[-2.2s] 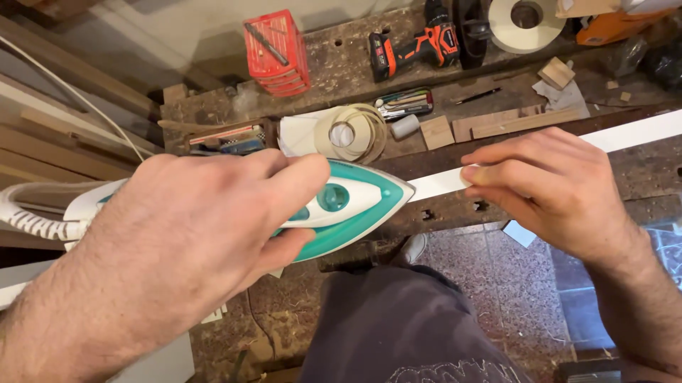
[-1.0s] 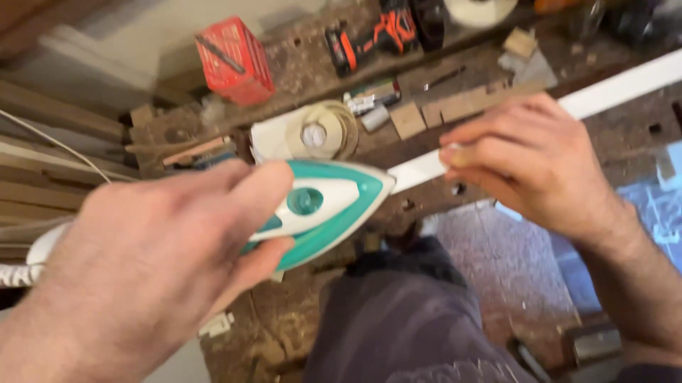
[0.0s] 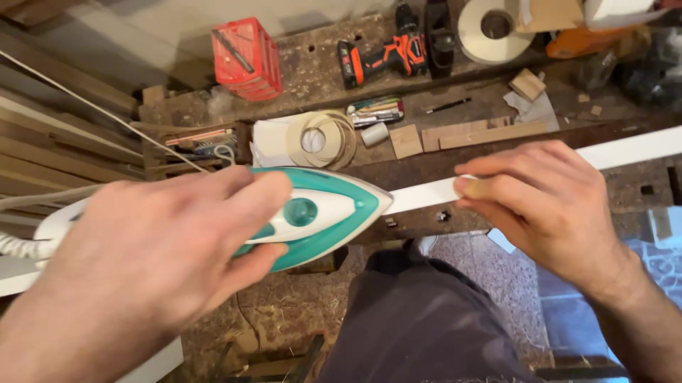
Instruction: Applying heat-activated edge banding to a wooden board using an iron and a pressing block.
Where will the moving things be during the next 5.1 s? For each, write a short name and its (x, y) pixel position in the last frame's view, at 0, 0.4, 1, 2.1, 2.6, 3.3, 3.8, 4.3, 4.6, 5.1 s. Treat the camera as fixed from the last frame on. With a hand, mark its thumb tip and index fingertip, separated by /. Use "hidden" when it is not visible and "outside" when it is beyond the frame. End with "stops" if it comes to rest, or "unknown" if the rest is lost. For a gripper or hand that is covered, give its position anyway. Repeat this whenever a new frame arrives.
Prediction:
teal and white clothes iron: (261, 221) (232, 215) (229, 160) hidden hidden (220, 223) (207, 233) (211, 231) (233, 228) (274, 225)
white edge banding strip: (423, 196) (416, 198) (421, 257) (317, 199) (328, 211) (421, 194) (397, 199) (399, 198) (404, 196) (426, 197)
left hand: (277, 248)/(251, 215) (260, 242)/(248, 227) (235, 159)/(241, 169) unknown
right hand: (454, 199)/(466, 190) (461, 207)/(450, 185) (472, 254)/(456, 218) (465, 175)/(436, 160) (456, 186)/(438, 175) (452, 191)/(450, 185) (454, 186)/(451, 185) (453, 189)/(449, 182) (455, 196)/(449, 181) (463, 192)/(463, 186)

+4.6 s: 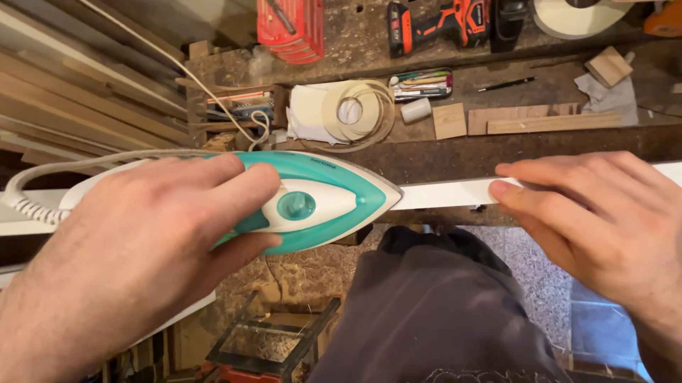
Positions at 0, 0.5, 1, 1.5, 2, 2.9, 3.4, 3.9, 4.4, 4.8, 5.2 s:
teal and white clothes iron: (261, 207) (301, 209) (331, 212) (355, 210) (381, 207) (436, 202) (475, 197) (487, 197) (513, 197) (539, 193) (560, 191)
white edge banding strip: (442, 194) (467, 198) (492, 200) (528, 199) (566, 196) (637, 194) (681, 190) outside outside outside outside
left hand: (272, 242)/(240, 212) (301, 237)/(279, 208) (329, 242)/(308, 213) (352, 246)/(332, 213) (371, 247)/(364, 208) (433, 244)/(420, 210) (478, 242)/(455, 205) (486, 242)/(471, 206) (508, 243)/(503, 203) (532, 237)/(534, 199) (554, 237)/(557, 194)
right hand: (500, 202)/(496, 185) (511, 199)/(512, 193) (514, 203)/(526, 196) (556, 205)/(567, 195) (599, 196)/(618, 190) (680, 194)/outside outside outside outside outside outside

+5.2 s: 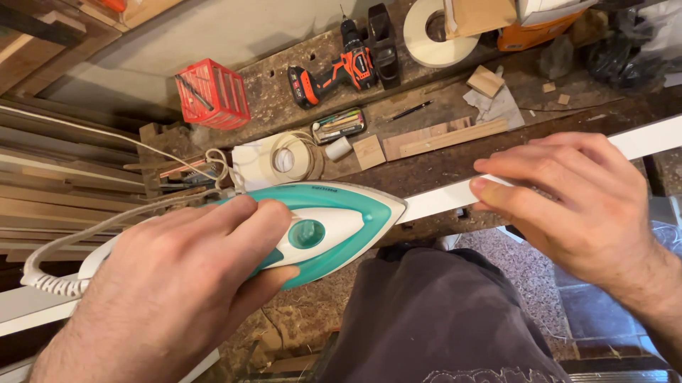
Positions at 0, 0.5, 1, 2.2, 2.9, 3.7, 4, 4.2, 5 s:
teal and white clothes iron: (277, 238) (289, 234) (307, 232) (347, 231) (385, 224) (456, 207) (451, 205) (442, 214) (478, 193)
white edge banding strip: (437, 200) (453, 197) (472, 195) (499, 196) (570, 175) (621, 162) (637, 157) (654, 153) outside
left hand: (287, 271)/(260, 244) (299, 268)/(272, 240) (320, 264)/(293, 235) (358, 257)/(329, 222) (417, 254)/(381, 213) (484, 233)/(458, 203) (469, 241)/(451, 200) (465, 244)/(443, 210) (507, 220)/(480, 189)
right hand: (468, 199)/(479, 183) (487, 189)/(500, 178) (504, 188)/(516, 174) (532, 181)/(540, 178) (629, 163)/(649, 157) (675, 146)/outside outside outside outside

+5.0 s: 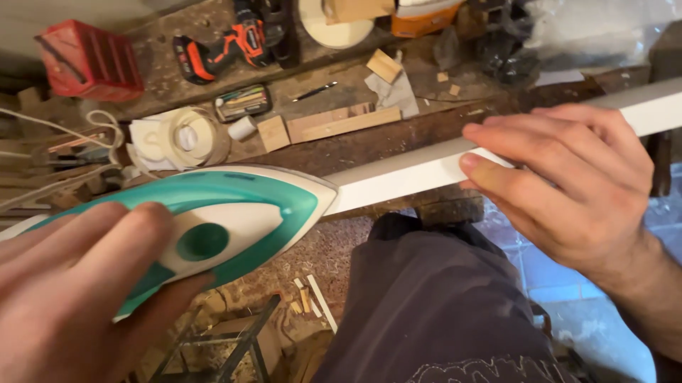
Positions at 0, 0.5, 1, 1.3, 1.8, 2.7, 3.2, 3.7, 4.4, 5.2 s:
teal and white clothes iron: (170, 245) (185, 237) (198, 230) (216, 232) (249, 227) (319, 219) (369, 210) (419, 193) (475, 181) (483, 180)
white edge banding strip: (396, 184) (400, 181) (418, 173) (423, 175) (440, 169) (479, 159) (509, 151) (533, 144) (559, 138) (552, 135)
right hand: (458, 170)/(467, 165) (478, 159)/(487, 154) (517, 148)/(523, 143) (526, 151)/(531, 144) (563, 149)/(576, 139) (611, 144)/(628, 132) (662, 132)/(679, 121) outside outside (645, 163)/outside

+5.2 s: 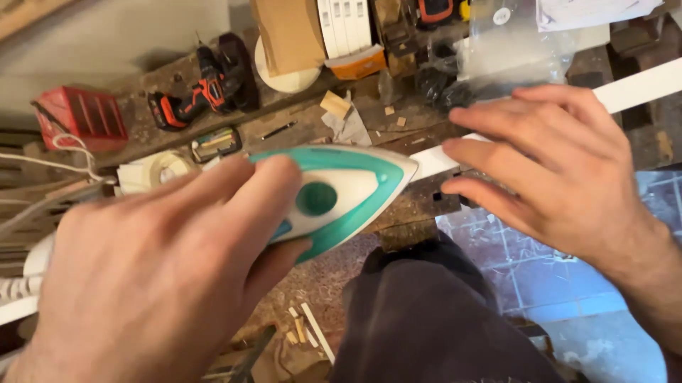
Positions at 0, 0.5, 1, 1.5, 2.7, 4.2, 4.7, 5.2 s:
teal and white clothes iron: (275, 211) (275, 214) (300, 199) (323, 199) (364, 182) (442, 152) (465, 144) (493, 131)
white edge banding strip: (432, 162) (461, 152) (496, 156) (497, 149) (550, 133) (595, 113) (611, 108) (624, 101)
left hand: (291, 242)/(262, 205) (313, 239)/(283, 193) (340, 210)/(304, 197) (347, 222)/(313, 199) (398, 203)/(356, 182) (471, 177)/(435, 154) (493, 178)/(462, 143) (523, 166)/(490, 127)
right hand: (439, 187)/(455, 148) (468, 185)/(489, 97) (593, 133)/(595, 104) (585, 138)/(608, 90) outside outside outside outside

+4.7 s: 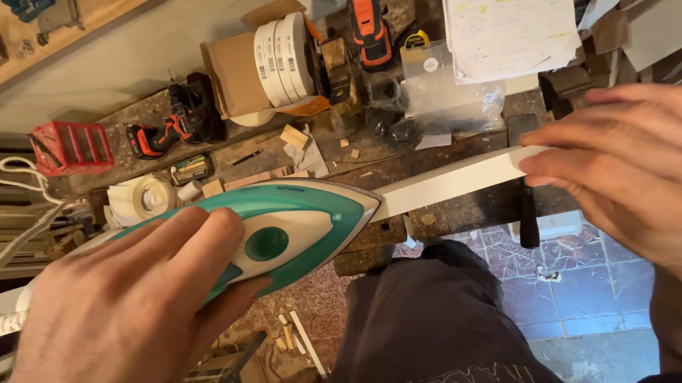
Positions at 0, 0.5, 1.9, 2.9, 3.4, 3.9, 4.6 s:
teal and white clothes iron: (232, 250) (247, 243) (300, 259) (306, 242) (288, 256) (336, 241) (484, 167)
white edge banding strip: (448, 185) (448, 184) (132, 287) stops
left hand: (265, 274)/(221, 253) (281, 268)/(239, 243) (327, 279)/(289, 241) (361, 246)/(347, 195) (318, 213)/(337, 198) (385, 202)/(403, 180) (522, 205)/(541, 127)
right hand: (526, 175)/(526, 160) (527, 175)/(529, 160) (436, 264)/(461, 189) (547, 142)/(553, 122) unknown

